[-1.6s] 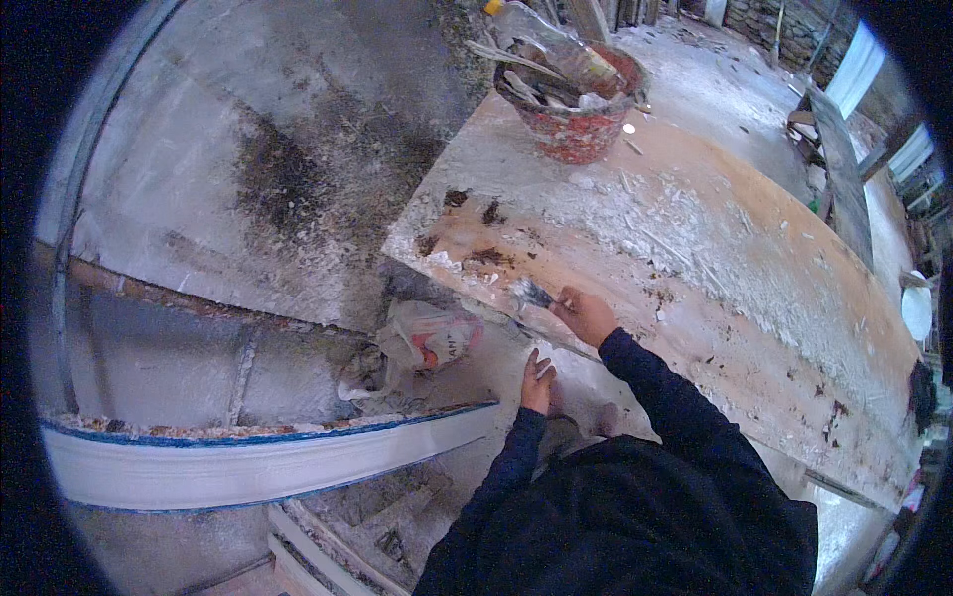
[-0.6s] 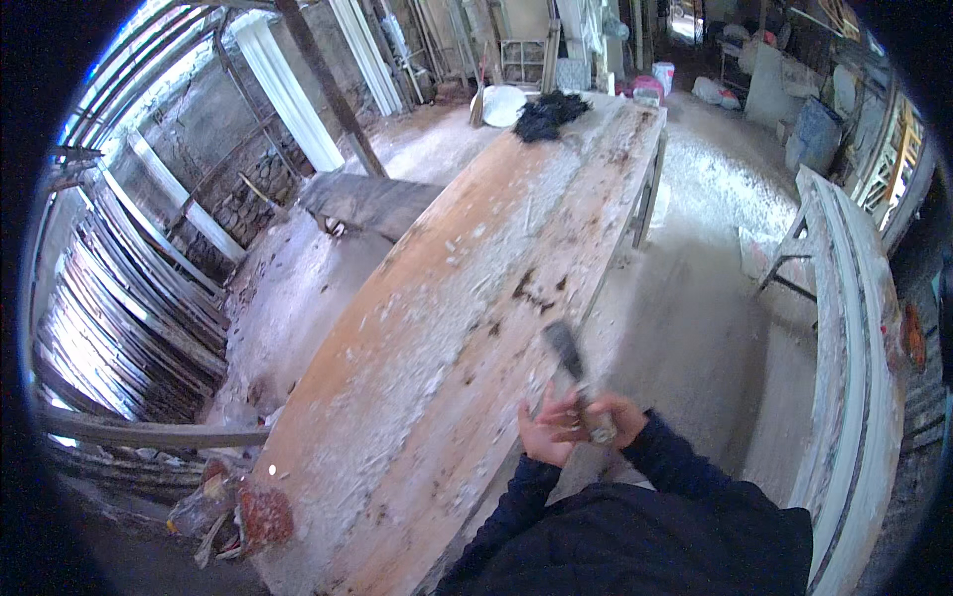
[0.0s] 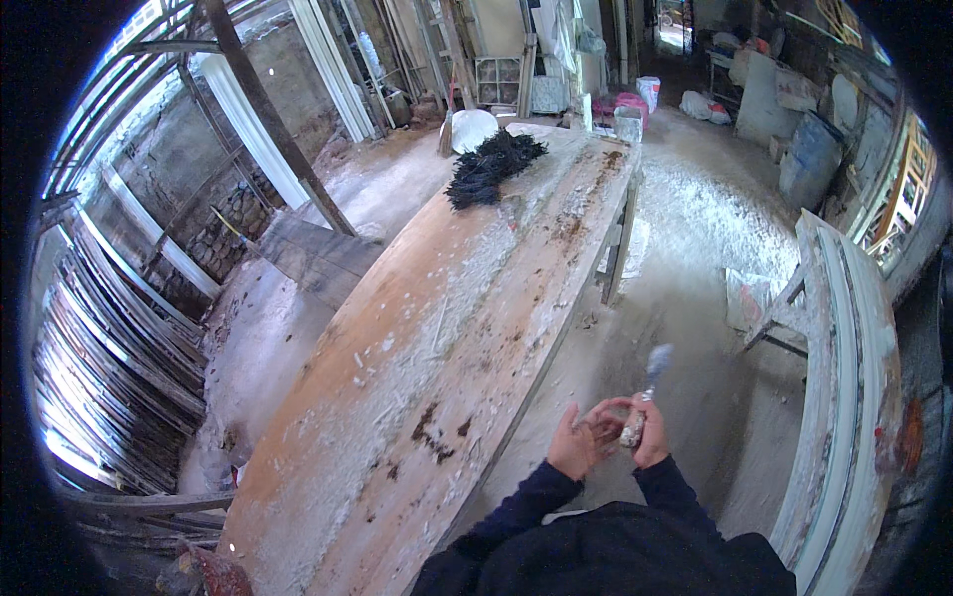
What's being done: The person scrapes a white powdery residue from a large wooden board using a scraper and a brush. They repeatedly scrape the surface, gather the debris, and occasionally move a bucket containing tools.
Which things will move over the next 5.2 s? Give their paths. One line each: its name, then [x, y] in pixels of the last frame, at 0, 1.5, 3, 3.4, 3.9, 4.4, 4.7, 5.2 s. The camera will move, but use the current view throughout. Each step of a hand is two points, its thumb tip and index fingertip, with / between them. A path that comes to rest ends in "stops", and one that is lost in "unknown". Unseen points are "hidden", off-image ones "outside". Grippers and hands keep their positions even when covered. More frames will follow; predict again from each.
metal putty scraper: [654, 372] [649, 147] [614, 142] [643, 149] stops
paintbrush with red handle: hidden [606, 193] [632, 166] [631, 174] [645, 185] [672, 185] [671, 180] [662, 179]
left hand: [578, 406]/[612, 399] [613, 201]/[602, 201] [646, 168]/[639, 174] [647, 176]/[639, 183] [664, 183]/[658, 192] [690, 178]/[687, 183] [689, 174]/[686, 178] [679, 175]/[676, 179]
right hand: [638, 403]/[631, 399] [657, 147]/[659, 148] [626, 145]/[616, 145] [653, 145]/[647, 148] [648, 140]/[644, 145] stops

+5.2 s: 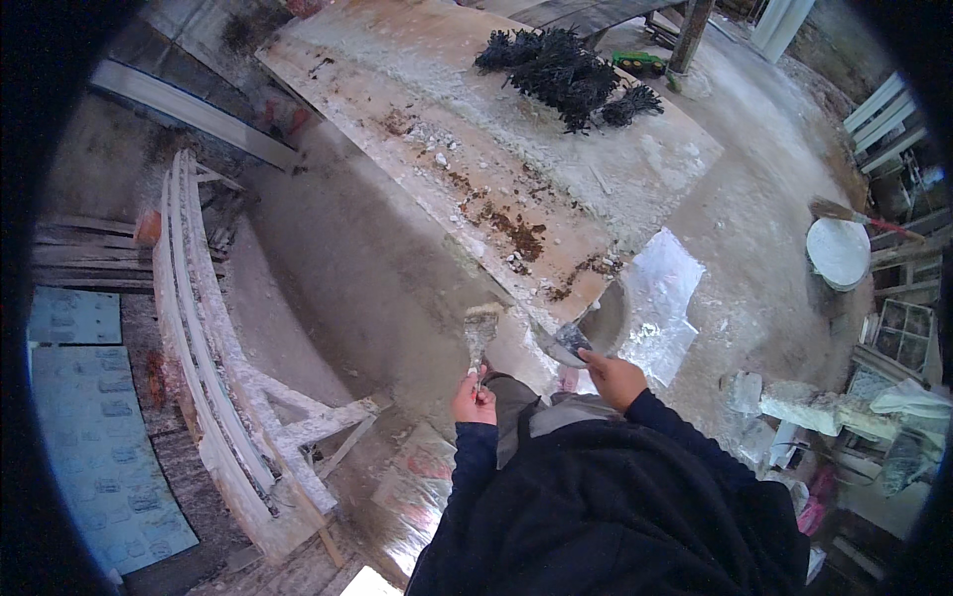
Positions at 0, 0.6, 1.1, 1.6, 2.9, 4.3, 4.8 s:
metal putty scraper: [576, 343] [556, 316] [535, 292] [546, 304] [562, 327] [494, 238] [671, 306]
paintbrush with red handle: [479, 337] [484, 337] [473, 336] [470, 341] [478, 351] [491, 331] [551, 300]
left hand: [470, 375]/[471, 368] [471, 374]/[473, 364] [463, 373]/[464, 365] [462, 376]/[461, 374] [469, 385]/[468, 379] [476, 368]/[472, 353] [527, 301]/[527, 293]
right hand: [592, 369]/[584, 353] [565, 333]/[557, 318] [545, 313]/[538, 300] [564, 325]/[555, 311] [582, 354]/[569, 333] [506, 250]/[498, 243] [676, 339]/[675, 319]

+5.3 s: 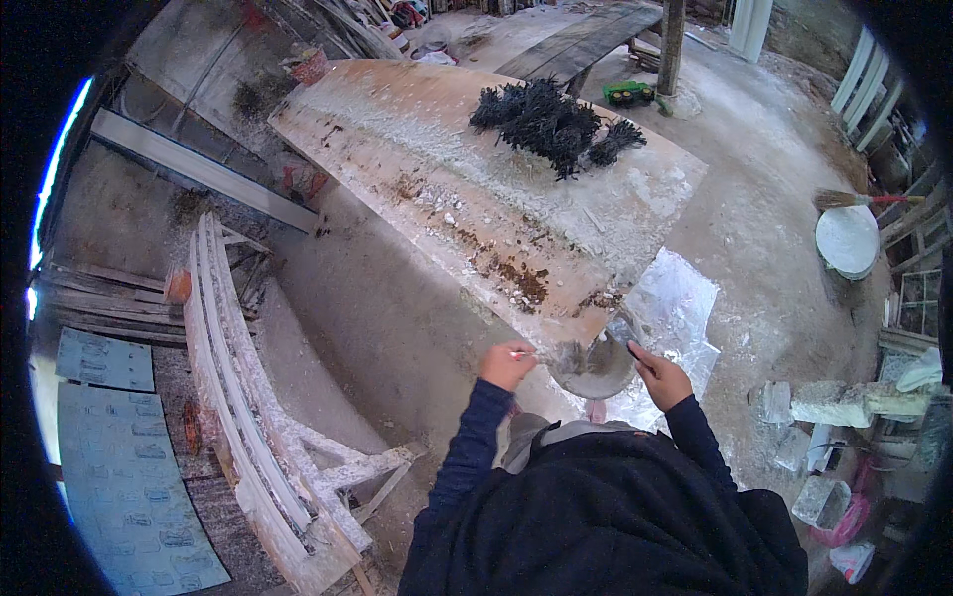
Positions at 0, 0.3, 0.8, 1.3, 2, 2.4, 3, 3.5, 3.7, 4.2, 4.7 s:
metal putty scraper: [625, 337] [609, 352] [570, 361] [549, 345] [550, 342] [512, 311] [597, 338] [546, 286] [655, 287] [668, 322] [648, 323]
paintbrush with red handle: [557, 356] [444, 324] [468, 345] [479, 381] [488, 381] [479, 378] [515, 363] [529, 350] [597, 325] [504, 294] [443, 323]
left hand: [535, 361]/[531, 355] [438, 339]/[428, 334] [448, 384]/[449, 382] [458, 414]/[463, 405] [464, 410]/[468, 404] [455, 405]/[462, 398] [488, 380]/[490, 378] [506, 373]/[507, 362] [583, 330]/[585, 320] [492, 305]/[490, 299] [444, 320]/[443, 319]
right hand: [639, 367]/[634, 344] [628, 381]/[619, 360] [590, 384]/[577, 370] [569, 369]/[557, 352] [568, 357]/[554, 347] [527, 328]/[517, 318] [620, 360]/[609, 344] [572, 302]/[560, 291] [668, 313]/[663, 297] [677, 351]/[678, 332] [660, 352]/[658, 332]

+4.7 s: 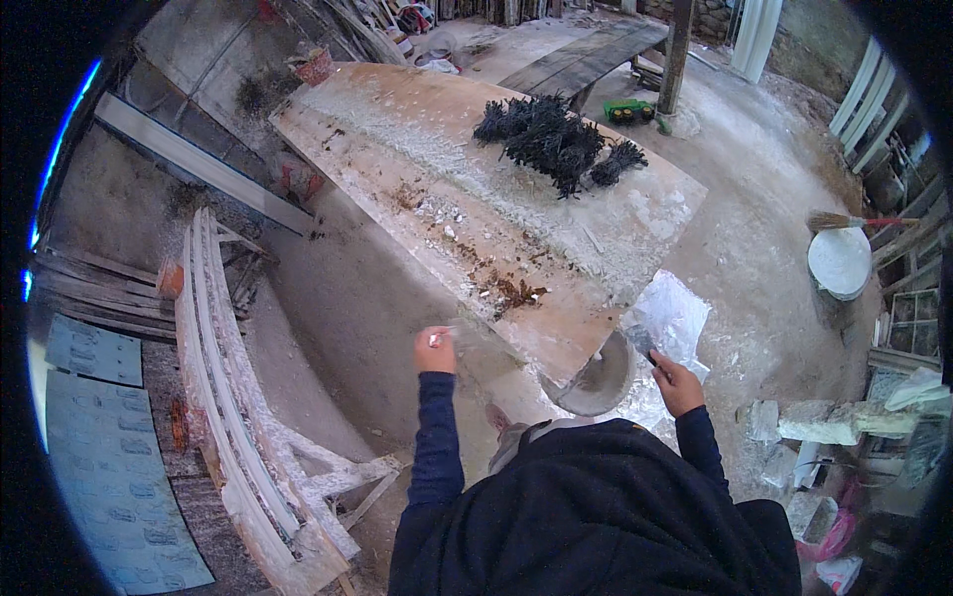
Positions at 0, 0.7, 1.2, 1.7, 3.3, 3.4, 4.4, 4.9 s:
metal putty scraper: [645, 344] [615, 365] [624, 361] [641, 365] [563, 335] [559, 335] [488, 307] [461, 281]
paintbrush with red handle: [442, 335] [456, 373] [455, 365] [519, 332] [447, 295] [465, 300] [403, 305] [408, 298]
left hand: [444, 332]/[443, 332] [445, 369]/[444, 368] [457, 366]/[455, 361] [511, 331]/[507, 328] [422, 295]/[424, 291] [441, 300]/[444, 295] [377, 322]/[378, 326] [382, 317]/[383, 319]
right hand: [655, 373]/[654, 353] [630, 393]/[627, 373] [638, 390]/[635, 369] [647, 393]/[655, 358] [569, 361]/[581, 347] [565, 362]/[577, 347] [504, 329]/[499, 317] [474, 304]/[469, 291]

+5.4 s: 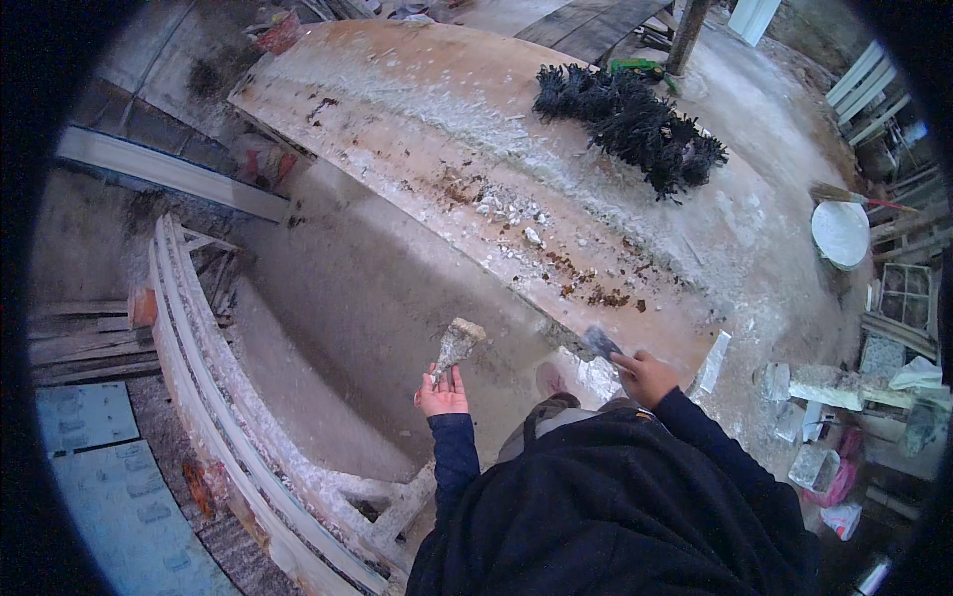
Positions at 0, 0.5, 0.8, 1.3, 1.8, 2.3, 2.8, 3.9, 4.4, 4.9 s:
metal putty scraper: [605, 346] [634, 316] [674, 344] [679, 315] [718, 375] [691, 350] [680, 378] [577, 326] [585, 339] [647, 326]
paintbrush with red handle: [456, 346] [517, 336] [559, 324] [592, 330] [558, 280] [596, 311] [584, 309] [485, 326] [484, 323] [569, 296]
left hand: [423, 373]/[431, 366] [496, 343]/[496, 340] [532, 328]/[532, 327] [580, 337]/[576, 327] [560, 275]/[554, 274] [580, 296]/[575, 296] [555, 298]/[549, 298] [463, 328]/[460, 325] [461, 327]/[459, 324] [548, 287]/[545, 289]
right hand: [623, 373]/[615, 357] [649, 341]/[646, 329] [683, 364]/[680, 353] [694, 338]/[691, 325] [725, 403]/[727, 390] [706, 379]/[704, 365] [691, 399]/[687, 388] [599, 347]/[592, 337] [601, 359]/[595, 349] [653, 351]/[652, 338]

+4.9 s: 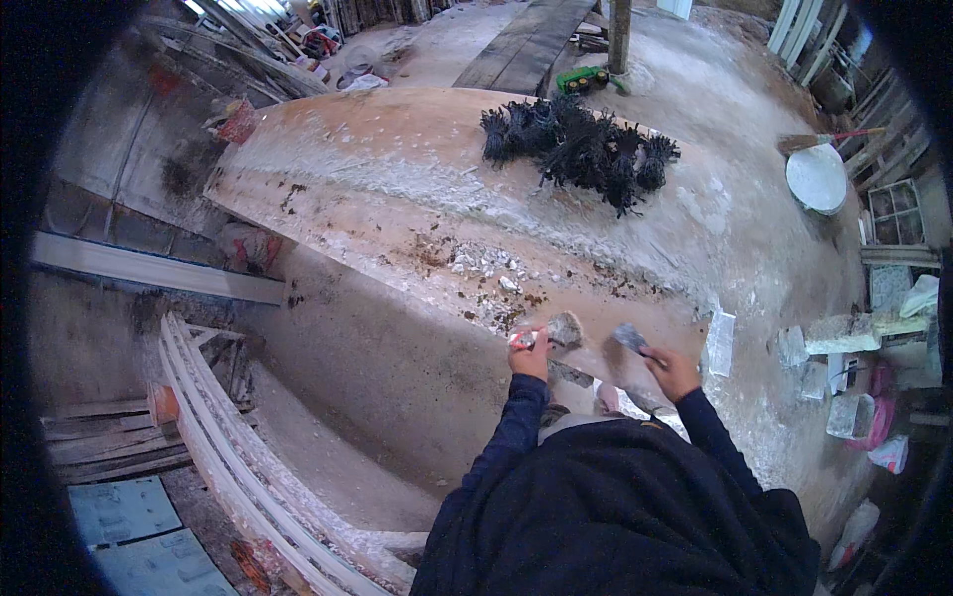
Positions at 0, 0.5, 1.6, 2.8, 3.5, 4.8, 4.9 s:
metal putty scraper: [634, 341] [611, 350] [489, 292] [536, 344] [513, 332] [588, 301] [602, 309]
paintbrush with red handle: [554, 332] [478, 317] [451, 351] [393, 346] [423, 383] [515, 309] [515, 308]
left hand: [531, 329]/[530, 331] [463, 311]/[464, 317] [437, 351]/[436, 351] [383, 349]/[382, 349] [404, 390]/[404, 390] [499, 306]/[498, 306] [495, 297]/[495, 297]
right hand: [645, 363]/[642, 351] [627, 374]/[624, 363] [511, 305]/[509, 298] [553, 366]/[550, 356] [533, 347]/[528, 340] [605, 322]/[603, 314] [616, 328]/[613, 321]

